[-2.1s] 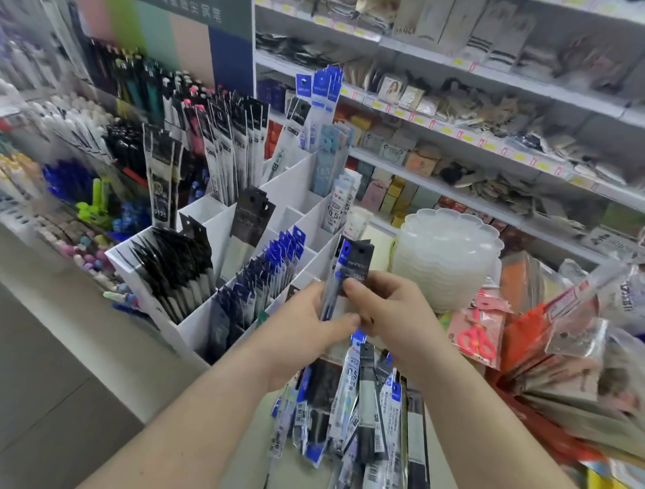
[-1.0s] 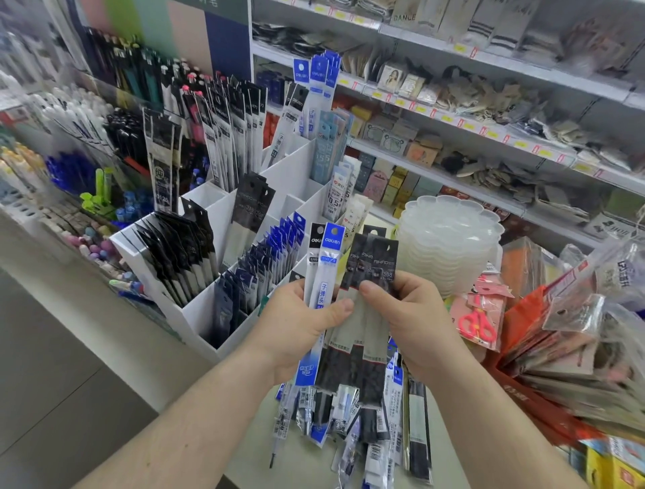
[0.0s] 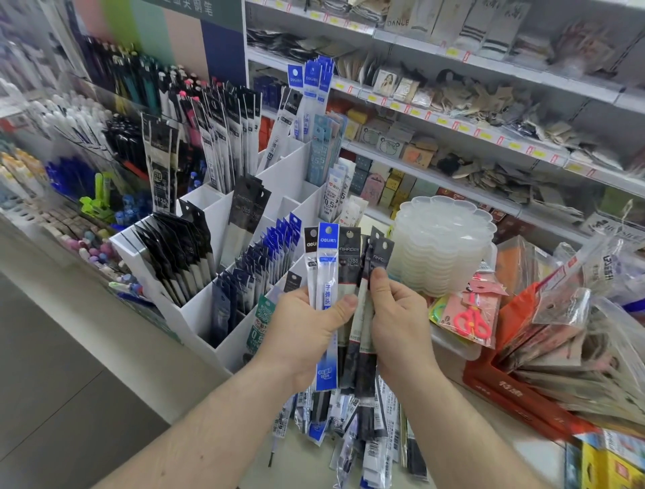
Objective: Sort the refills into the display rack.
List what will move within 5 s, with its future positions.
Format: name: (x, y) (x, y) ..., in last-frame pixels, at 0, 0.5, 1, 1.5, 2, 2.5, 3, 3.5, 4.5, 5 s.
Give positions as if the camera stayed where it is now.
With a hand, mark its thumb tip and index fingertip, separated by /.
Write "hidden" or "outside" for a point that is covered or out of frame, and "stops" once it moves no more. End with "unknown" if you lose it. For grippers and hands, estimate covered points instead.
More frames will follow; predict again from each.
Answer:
bunch of black and grey refill packs: (363, 313) (360, 312) (351, 316) (340, 324) (333, 227) (253, 207) (233, 206) (206, 203) (226, 203) (235, 203)
blue and white refill pack: (326, 305) (323, 301) (323, 306) (316, 310) (185, 286) (136, 300) (186, 303) (202, 299) (196, 300) (196, 301)
white refill pack with black top: (311, 277) (314, 278) (281, 272) (241, 264) (192, 254) (114, 277) hidden hidden hidden hidden
left hand: (360, 296)/(356, 288) (345, 309)/(351, 298) (351, 291)/(354, 305) (336, 316)/(348, 314) (210, 268)/(229, 272) (160, 283)/(183, 288) (213, 293)/(230, 304) (227, 296)/(241, 301) stops
right hand: (371, 267)/(345, 292) (386, 265)/(353, 286) (376, 266)/(361, 301) (336, 291)/(329, 296) (339, 214)/(343, 229) (248, 197)/(260, 216) (216, 221)/(236, 239) (213, 217)/(215, 223) (219, 225)/(193, 179) (237, 223)/(242, 221)

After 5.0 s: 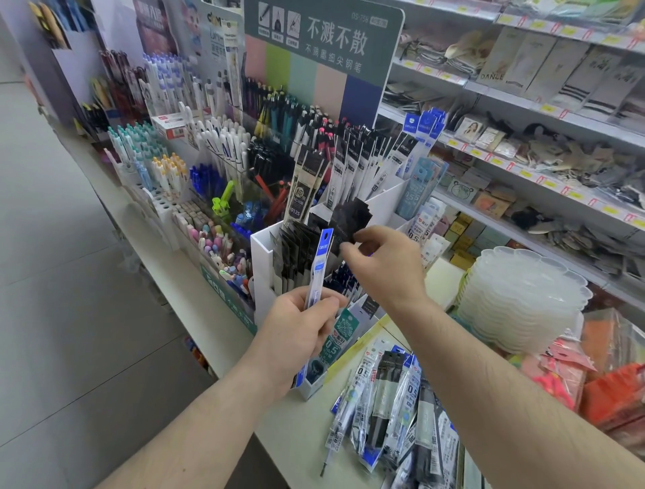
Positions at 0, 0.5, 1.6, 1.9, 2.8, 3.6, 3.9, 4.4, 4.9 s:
blue and white refill pack: (313, 300) (318, 299) (453, 265) (415, 245) (385, 260) (397, 249) (402, 244) stops
white refill pack with black top: hidden hidden (330, 293) (333, 289) (349, 291) (396, 268) (466, 174) (393, 169) (391, 166)
left hand: (331, 300)/(344, 306) (336, 298)/(345, 306) (338, 294)/(357, 299) (341, 294)/(359, 296) (359, 291)/(379, 294) (400, 282)/(413, 288) (395, 270)/(399, 261) (388, 270)/(399, 265) (400, 290)/(410, 283)
right hand: (346, 241)/(348, 240) (328, 245)/(333, 259) (453, 255)/(446, 276) (415, 242)/(407, 257) (388, 265)/(382, 274) (400, 227)/(401, 244) (493, 158)/(478, 178) (398, 157)/(397, 179) (399, 187)/(401, 201)

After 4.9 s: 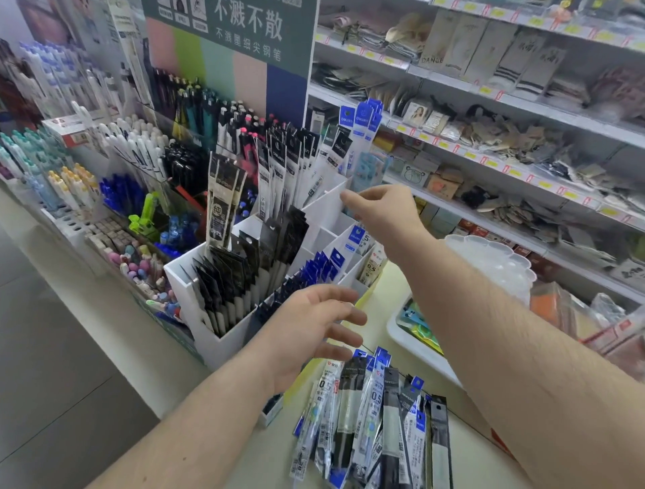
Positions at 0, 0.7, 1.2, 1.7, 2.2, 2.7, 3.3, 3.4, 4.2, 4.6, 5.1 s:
blue and white refill pack: (348, 250) (348, 250) (330, 280) (336, 266) (336, 266) (355, 245) (406, 242) (402, 255) (425, 146) (378, 121) (359, 135)
left hand: (348, 307)/(359, 298) (371, 335)/(379, 319) (355, 330)/(367, 313) (362, 344)/(375, 326) (364, 351)/(377, 336) (368, 344)/(381, 330) (390, 263)/(407, 263) (389, 272)/(407, 279) (375, 225)/(354, 205) (369, 221)/(360, 196) (374, 220)/(349, 186)
right hand: (341, 190)/(345, 204) (362, 269)/(360, 265) (339, 278)/(329, 274) (339, 245)/(335, 262) (335, 247)/(333, 254) (363, 211)/(361, 228) (421, 191)/(419, 208) (411, 205)/(411, 220) (423, 135)/(422, 141) (372, 119)/(375, 128) (353, 128)/(369, 143)

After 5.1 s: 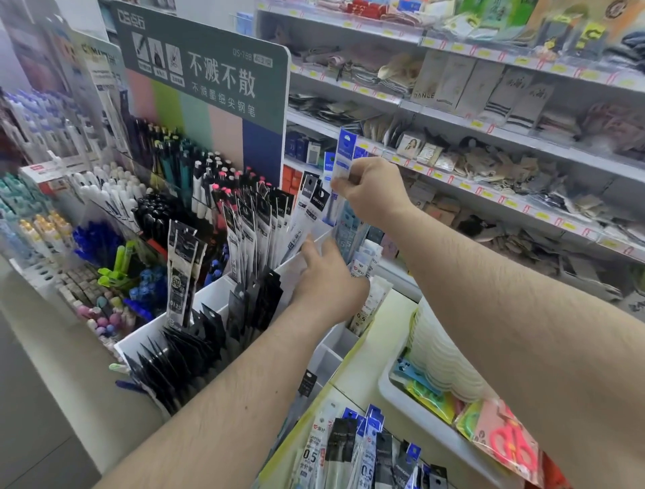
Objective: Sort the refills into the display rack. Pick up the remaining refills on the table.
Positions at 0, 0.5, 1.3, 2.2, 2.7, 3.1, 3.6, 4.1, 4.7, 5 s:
blue and white refill pack: (339, 187) (348, 156) (342, 193) stops
pile of assorted refill packs: (363, 456) (363, 456) (363, 456) outside outside outside stops
bundle of black and blue refill packs: hidden hidden hidden hidden outside outside outside outside (375, 438) (361, 433)
left hand: (357, 274)/(332, 236) (356, 271)/(326, 233) (365, 347)/(360, 291) outside/(337, 436) (344, 486)/(337, 427) outside/(441, 473) outside outside (392, 430)/(408, 436) (383, 427)/(392, 419)
right hand: (334, 177)/(351, 192) (340, 148)/(349, 167) (359, 265)/(355, 262) outside outside outside outside outside outside/(370, 415) (374, 424)/(380, 407)

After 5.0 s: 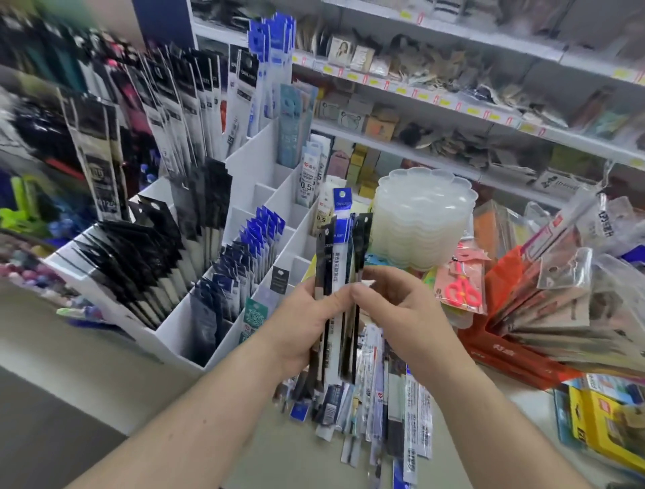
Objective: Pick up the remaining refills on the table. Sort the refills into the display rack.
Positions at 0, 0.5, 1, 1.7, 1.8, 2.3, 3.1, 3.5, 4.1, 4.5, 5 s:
bundle of black and blue refill packs: (338, 297) (326, 297) (310, 297) (305, 292) (302, 293) (296, 292) (274, 294) (167, 271) (161, 282) (192, 278) (270, 286)
small bunch of black and grey refill packs: hidden (369, 296) (384, 292) (396, 296) (402, 287) (403, 288) (343, 286) (338, 186) (246, 174) (246, 178) (246, 183)
black and gold refill packs: hidden (351, 276) (334, 259) (328, 270) (322, 271) (320, 270) (306, 267) (193, 237) (193, 247) (221, 247) (299, 269)
left hand: (357, 285)/(363, 283) (356, 302)/(357, 287) (352, 282)/(335, 287) (343, 306)/(333, 284) (339, 302)/(329, 280) (335, 301)/(321, 278) (321, 304)/(311, 278) (222, 264)/(210, 263) (215, 280)/(203, 281) (244, 280)/(231, 272) (324, 289)/(314, 273)
right hand: (349, 285)/(351, 271) (351, 274)/(350, 286) (377, 257)/(368, 264) (399, 249)/(367, 264) (410, 247)/(386, 265) (399, 249)/(358, 261) (319, 282)/(323, 280) (312, 192)/(316, 202) (229, 194)/(235, 202) (224, 196)/(230, 195) (292, 248)/(303, 267)

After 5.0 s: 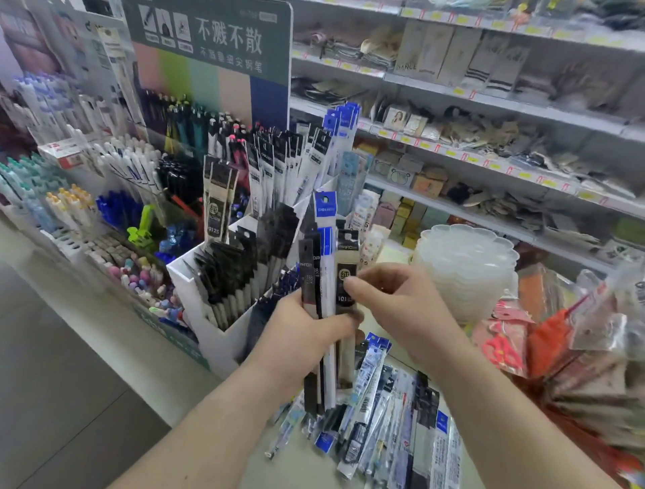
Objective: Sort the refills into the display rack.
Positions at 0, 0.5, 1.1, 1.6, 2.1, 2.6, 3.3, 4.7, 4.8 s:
bundle of black and blue refill packs: (321, 308) (358, 324) (355, 323) (353, 331) (324, 321) (145, 307) (216, 309) (371, 336) (371, 335)
black and gold refill packs: (346, 297) (410, 319) (421, 320) (420, 317) (367, 319) (282, 164) hidden (220, 213) (220, 213)
left hand: (364, 317)/(357, 303) (387, 333)/(388, 317) (386, 325)/(386, 302) (397, 346)/(378, 331) (363, 325)/(357, 323) (198, 297)/(184, 300) (254, 312)/(243, 317) (405, 342)/(403, 328) (403, 332)/(400, 321)
right hand: (342, 279)/(349, 296) (407, 283)/(396, 291) (403, 290)/(410, 297) (414, 270)/(411, 289) (377, 244)/(361, 275) (294, 124)/(297, 163) (216, 213)/(228, 227) (383, 306)/(388, 316) (389, 305)/(395, 318)

